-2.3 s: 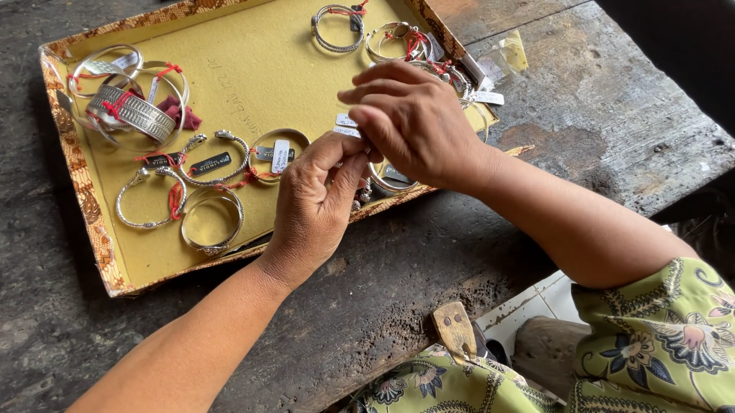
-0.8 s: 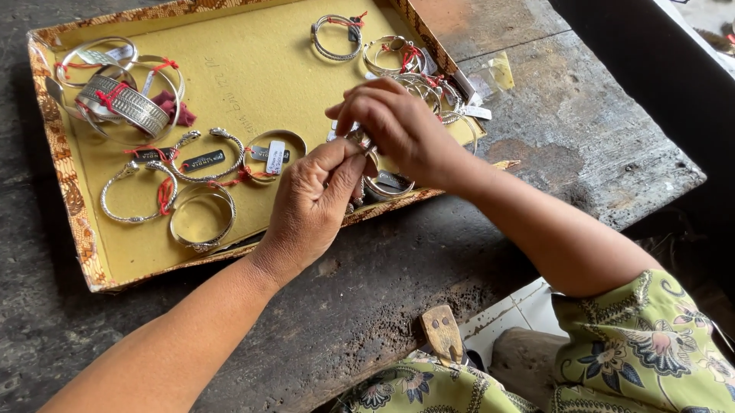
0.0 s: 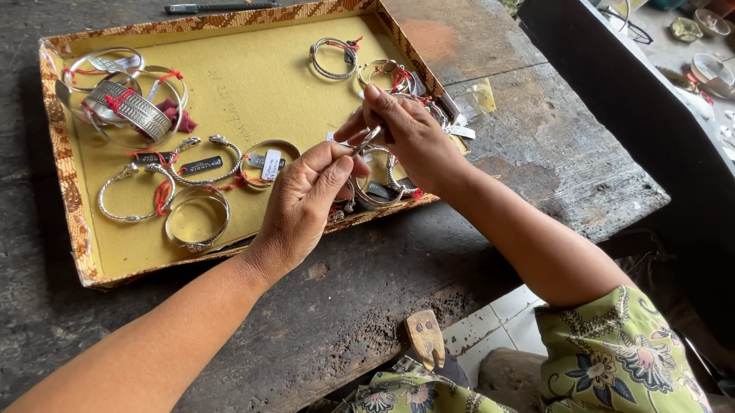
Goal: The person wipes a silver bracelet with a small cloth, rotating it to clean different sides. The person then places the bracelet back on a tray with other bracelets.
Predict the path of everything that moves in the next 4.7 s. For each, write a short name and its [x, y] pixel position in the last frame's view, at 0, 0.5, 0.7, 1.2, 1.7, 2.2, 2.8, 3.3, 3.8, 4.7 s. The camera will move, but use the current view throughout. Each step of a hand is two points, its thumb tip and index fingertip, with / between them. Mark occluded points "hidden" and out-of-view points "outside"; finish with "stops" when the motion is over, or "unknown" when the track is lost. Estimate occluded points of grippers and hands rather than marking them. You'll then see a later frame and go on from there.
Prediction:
silver bracelet with ornate ends: [366, 139] [340, 149] [358, 153] [354, 156] [346, 160] [339, 163] [365, 166] [352, 170] [357, 157] [359, 142]
small maroon polishing cloth: [358, 138] hidden hidden hidden hidden hidden [359, 158] [353, 156] stops
left hand: [350, 156]/[367, 168] [347, 161]/[358, 180] [351, 167]/[358, 185] [359, 170]/[365, 188] [356, 170]/[359, 192] [358, 181]/[361, 201] [357, 187]/[363, 208] [348, 191]/[349, 213] [344, 181]/[355, 202] [341, 175]/[356, 196]
right hand: [368, 87]/[375, 131] [343, 126]/[331, 144] [354, 107]/[328, 128] [342, 121]/[319, 126] [335, 146]/[312, 144] [340, 135]/[309, 140] [350, 110]/[321, 130] [333, 129]/[307, 133] [354, 104]/[330, 147] [318, 187]/[324, 109]

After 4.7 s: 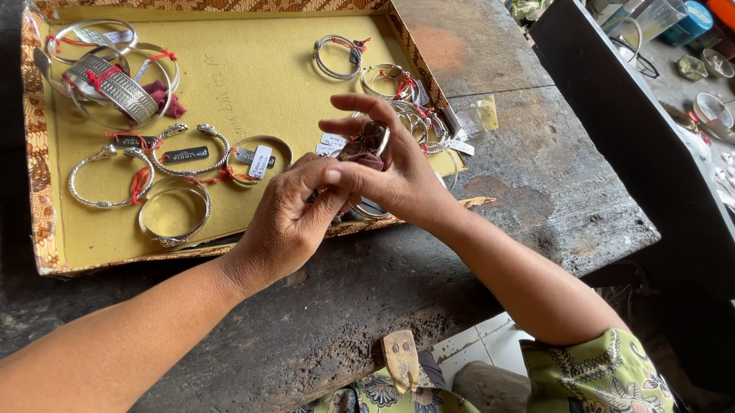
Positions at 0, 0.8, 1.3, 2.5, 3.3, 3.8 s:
silver bracelet with ornate ends: [372, 140] [367, 162] [373, 142] [366, 154] [361, 159] [371, 147]
small maroon polishing cloth: [362, 155] [360, 155] [368, 140] [377, 164] [375, 164] [381, 149]
left hand: [350, 172]/[363, 196] [351, 180]/[357, 202] [357, 179]/[366, 200] [340, 169]/[358, 181] [354, 177]/[369, 185] [357, 182]/[375, 180]
right hand: [325, 182]/[338, 102] [376, 101]/[334, 137] [333, 167]/[331, 114] [388, 99]/[336, 117] [371, 111]/[331, 105] [347, 145]/[340, 99]

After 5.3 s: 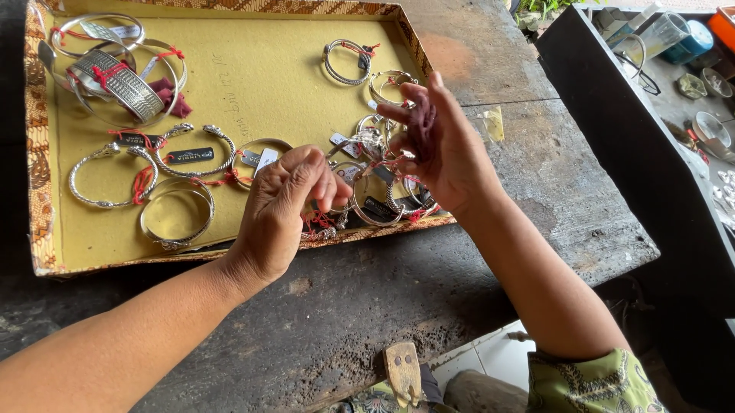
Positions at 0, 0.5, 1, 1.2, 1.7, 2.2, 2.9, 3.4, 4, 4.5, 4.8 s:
silver bracelet with ornate ends: [351, 153] [337, 148] [330, 160] [332, 171] [336, 166] [339, 161] [344, 155] [346, 167] [344, 156] [344, 161] [335, 150]
small maroon polishing cloth: [421, 124] [426, 93] [353, 175] [347, 160] [335, 166] [378, 127] [385, 153] [368, 164] [436, 90] [361, 170] [419, 104]
left hand: [315, 154]/[320, 200] [305, 147]/[296, 198] [316, 146]/[338, 163] [327, 155]/[335, 173] [333, 158]/[339, 178] [328, 152]/[335, 175] [324, 152]/[329, 167] [339, 158]/[340, 170] [328, 151]/[328, 157] [332, 152]/[330, 164] [317, 143]/[324, 151]
right hand: [432, 79]/[398, 87] [433, 93]/[433, 75] [346, 173]/[332, 150] [352, 171]/[345, 162] [340, 171]/[337, 165] [388, 135]/[387, 126] [396, 163]/[399, 148] [379, 156]/[387, 145] [454, 83]/[453, 76] [355, 179]/[370, 166] [418, 108]/[438, 106]

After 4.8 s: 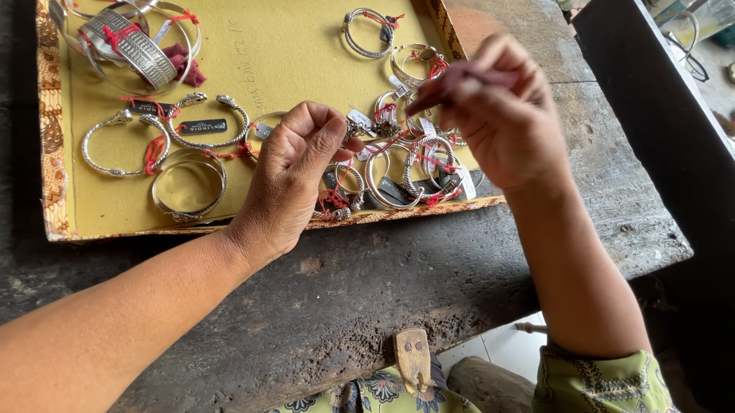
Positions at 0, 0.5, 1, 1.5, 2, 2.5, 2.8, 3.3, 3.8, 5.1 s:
silver bracelet with ornate ends: [358, 131] [367, 137] [368, 141] [385, 140] [378, 146] [381, 149] [376, 144] [383, 142] stops
small maroon polishing cloth: [454, 84] [391, 146] [401, 142] [416, 112] [402, 141] [412, 142] [410, 141] [418, 110] [422, 109] [418, 141]
left hand: [340, 123]/[346, 131] [351, 130]/[355, 139] [350, 131]/[358, 134] [351, 144]/[373, 132] [364, 147]/[369, 144] [368, 149]/[377, 143] [368, 151]/[374, 140] [369, 148]/[372, 137] [364, 148]/[369, 139] [379, 165]/[389, 167]
right hand: [452, 88]/[474, 87] [378, 156]/[395, 149] [392, 158]/[415, 144] [411, 117]/[431, 107] [398, 153]/[403, 142] [406, 153]/[413, 137] [376, 161]/[395, 149] [422, 139]/[427, 130] [411, 115]/[420, 106] [391, 136]/[384, 115]

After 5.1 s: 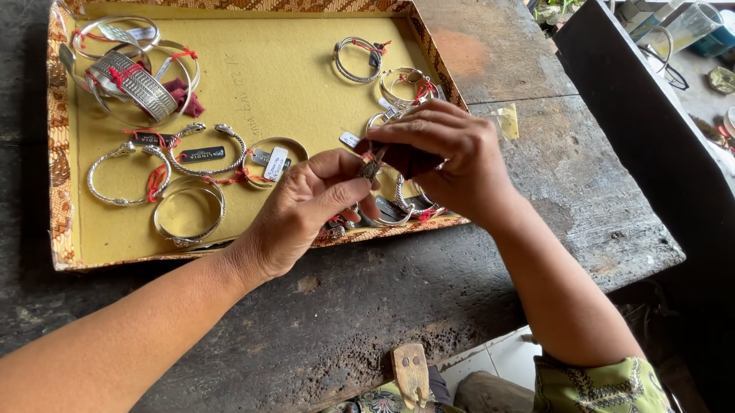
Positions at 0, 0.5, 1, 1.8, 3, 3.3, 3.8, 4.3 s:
silver bracelet with ornate ends: [372, 164] [374, 160] [381, 155] [390, 147] [388, 147] [379, 156] [368, 144] [373, 145]
small maroon polishing cloth: [402, 157] [375, 173] [396, 100] [377, 128] [392, 128] [387, 127] [378, 125] [369, 123]
left hand: [367, 181]/[377, 182] [368, 178]/[382, 189] [378, 165]/[389, 181] [383, 171]/[392, 177] [383, 173]/[391, 185] [378, 168]/[391, 171] [373, 168]/[384, 176] [365, 162]/[375, 173]
right hand: [377, 153]/[369, 135] [376, 136]/[357, 125] [378, 156]/[368, 129] [392, 122]/[380, 107] [379, 129]/[368, 119] [390, 139]/[375, 121] [377, 128]/[369, 120] [380, 123]/[368, 105]

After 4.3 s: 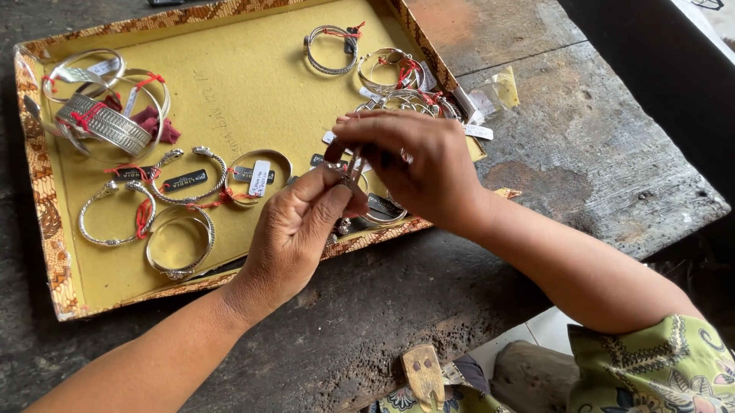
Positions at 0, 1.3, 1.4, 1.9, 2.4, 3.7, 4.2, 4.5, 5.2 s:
silver bracelet with ornate ends: [353, 169] [356, 161] [342, 178] [346, 173] [362, 162] [353, 158] [356, 155] [346, 174] [354, 149]
small maroon polishing cloth: [342, 148] [359, 142] [355, 144] [335, 153] [363, 137] [359, 139] [369, 135] [369, 132] [368, 127]
left hand: [346, 189]/[360, 197] [349, 191]/[355, 189] [344, 186]/[351, 193] [347, 194]/[356, 204] [360, 198]/[361, 207] [347, 188]/[354, 198] [344, 184]/[353, 196] [337, 183]/[345, 192] [341, 182]/[354, 190]
right hand: [356, 144]/[337, 130] [364, 134]/[345, 102] [341, 168]/[324, 139] [351, 149]/[335, 141] [375, 124]/[349, 116] [367, 127]/[343, 119] [374, 126]/[352, 121] [349, 160]/[336, 148] [373, 115]/[355, 107]

